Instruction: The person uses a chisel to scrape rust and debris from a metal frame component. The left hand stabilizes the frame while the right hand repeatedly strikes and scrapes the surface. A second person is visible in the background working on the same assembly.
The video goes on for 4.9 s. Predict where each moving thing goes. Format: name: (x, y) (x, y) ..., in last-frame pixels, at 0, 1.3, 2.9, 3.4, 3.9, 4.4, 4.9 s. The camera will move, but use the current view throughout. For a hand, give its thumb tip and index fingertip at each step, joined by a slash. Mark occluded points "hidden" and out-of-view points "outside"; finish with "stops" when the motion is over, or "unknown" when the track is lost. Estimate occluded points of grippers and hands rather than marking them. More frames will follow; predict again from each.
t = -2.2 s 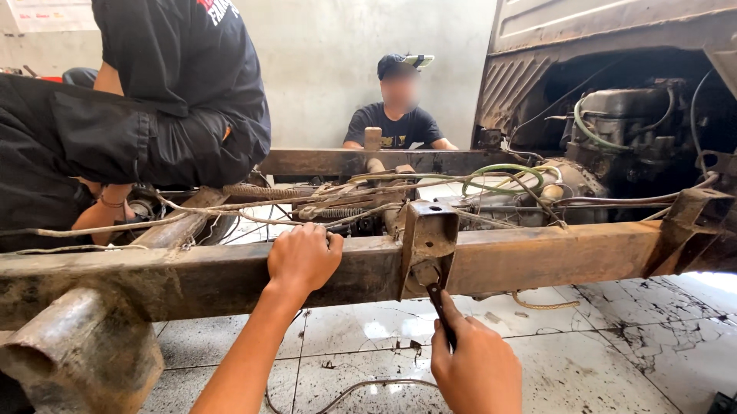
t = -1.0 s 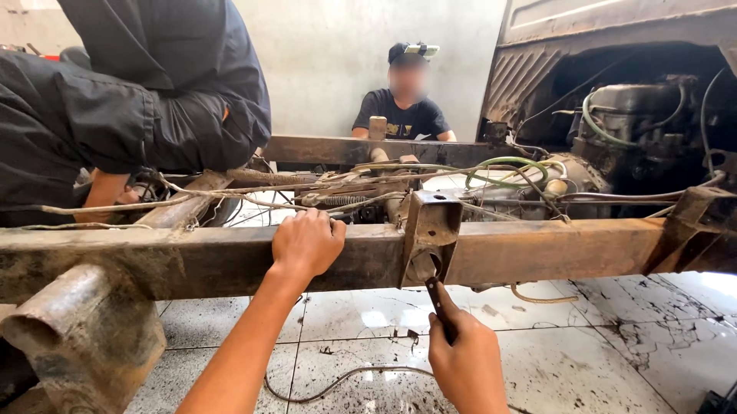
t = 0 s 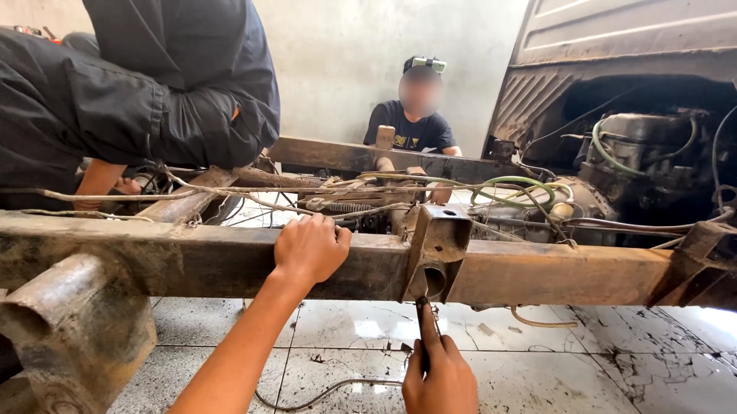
metal scraper with dark handle: (421, 314) (419, 319) hidden hidden hidden (411, 331) (452, 310)
left hand: (343, 229)/(326, 237) (340, 231)/(324, 236) (339, 237)/(323, 245) (338, 238)/(323, 246) (331, 240)/(318, 249) (339, 222)/(324, 232) (339, 223)/(324, 232)
right hand: (419, 351)/(427, 301) (424, 344)/(425, 322) unknown

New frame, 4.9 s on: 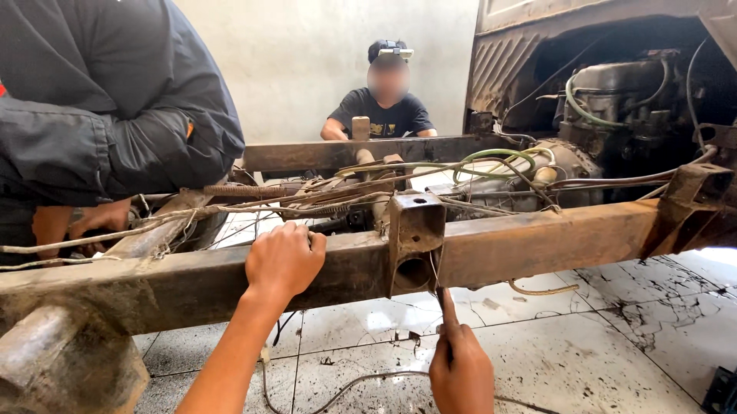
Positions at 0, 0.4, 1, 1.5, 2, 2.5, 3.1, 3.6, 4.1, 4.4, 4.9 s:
metal scraper with dark handle: (442, 304) (445, 322) (445, 311) (450, 359) (456, 338) (456, 332) (463, 333) (460, 324) (446, 324) (458, 329) (455, 328)
right hand: (446, 337)/(446, 287) (444, 351)/(450, 313) (441, 338)/(449, 301) (444, 381)/(451, 353) (455, 362)/(464, 331) (461, 361)/(469, 336) (471, 364)/(474, 340) (467, 353)/(468, 339) (450, 349)/(456, 330) (467, 355)/(466, 344) (464, 348)/(469, 335)

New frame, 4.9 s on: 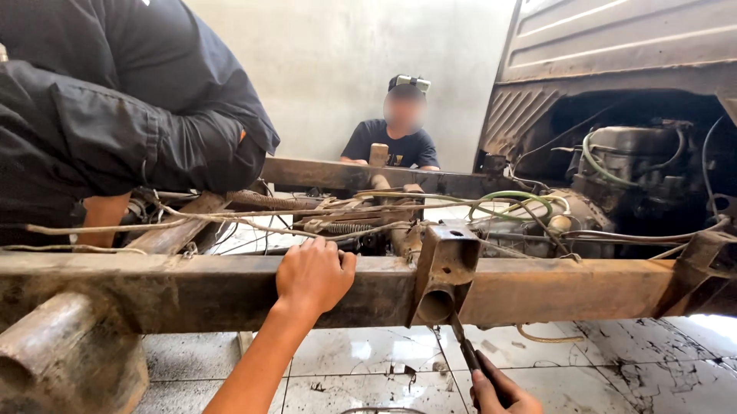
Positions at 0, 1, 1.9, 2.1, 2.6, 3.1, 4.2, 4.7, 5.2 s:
metal scraper with dark handle: (469, 352) (473, 341) (471, 339) (471, 339) (474, 338) (469, 330) (459, 324) (454, 335) (457, 330)
right hand: (478, 373)/(481, 360) (473, 363)/(484, 339) (481, 359)/(478, 344) (467, 362)/(478, 340) (492, 352)/(467, 343) (467, 350)/(476, 325) (460, 337)/(466, 315) (453, 351)/(463, 335) (458, 341)/(448, 332)

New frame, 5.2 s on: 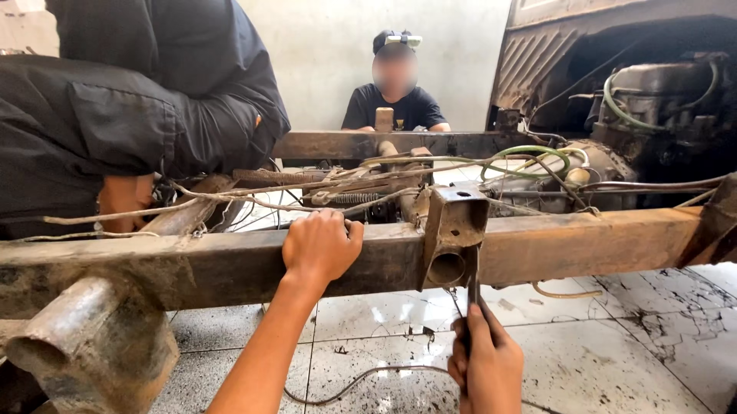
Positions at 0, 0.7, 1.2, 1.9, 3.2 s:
metal scraper with dark handle: (473, 297) (487, 307) (481, 298) (470, 293) (476, 302)
right hand: (475, 307)/(465, 299) (496, 328)/(481, 321) (489, 318)/(485, 296) (470, 314)/(469, 293) (490, 310)/(475, 299)

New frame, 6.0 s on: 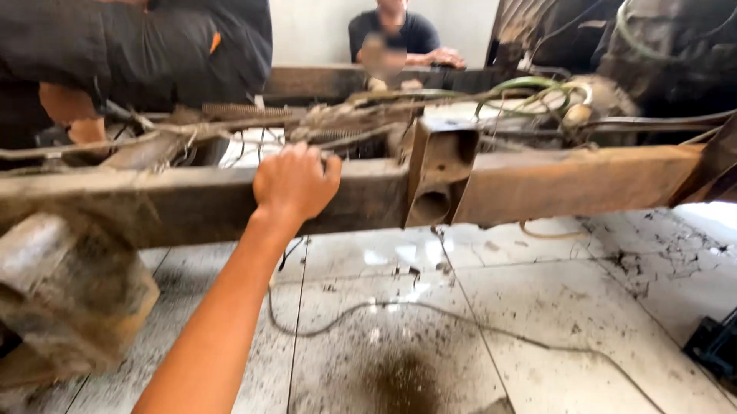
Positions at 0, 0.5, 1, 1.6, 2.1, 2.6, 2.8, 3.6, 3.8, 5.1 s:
black-handled wire brush: hidden hidden (432, 281) (424, 264) (417, 262) (462, 250) (440, 267) (416, 270) (447, 252) (491, 103)
left hand: (333, 155)/(314, 163) (335, 157)/(316, 165) (331, 163)/(313, 174) (330, 159)/(313, 171) (327, 160)/(310, 172) (323, 161)/(307, 175) (325, 163)/(310, 173) (325, 168)/(311, 179) (327, 169)/(312, 179) (337, 172)/(322, 178)

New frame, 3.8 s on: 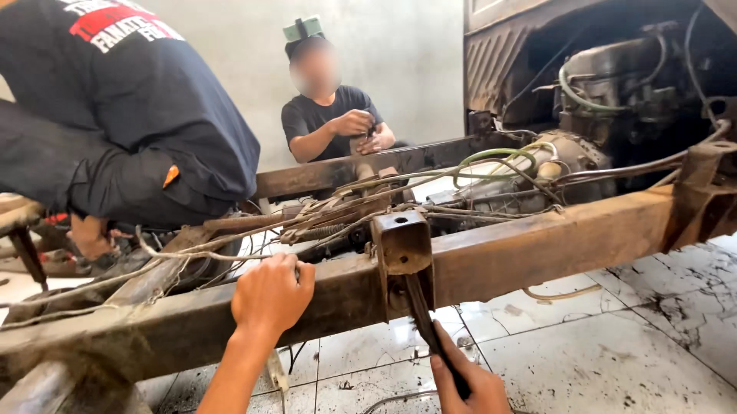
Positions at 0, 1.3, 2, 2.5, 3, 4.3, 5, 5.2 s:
black-handled wire brush: (428, 330) (411, 204) (415, 202) (417, 242) (418, 283) (455, 285) (460, 315) (476, 290)
right hand: (433, 356)/(437, 317) (448, 275)/(439, 272) (463, 279)/(461, 274) (471, 285)/(471, 295) (485, 302)/(482, 314) (492, 313)/(498, 315) (497, 340)/(471, 309) (509, 333)/(491, 299)

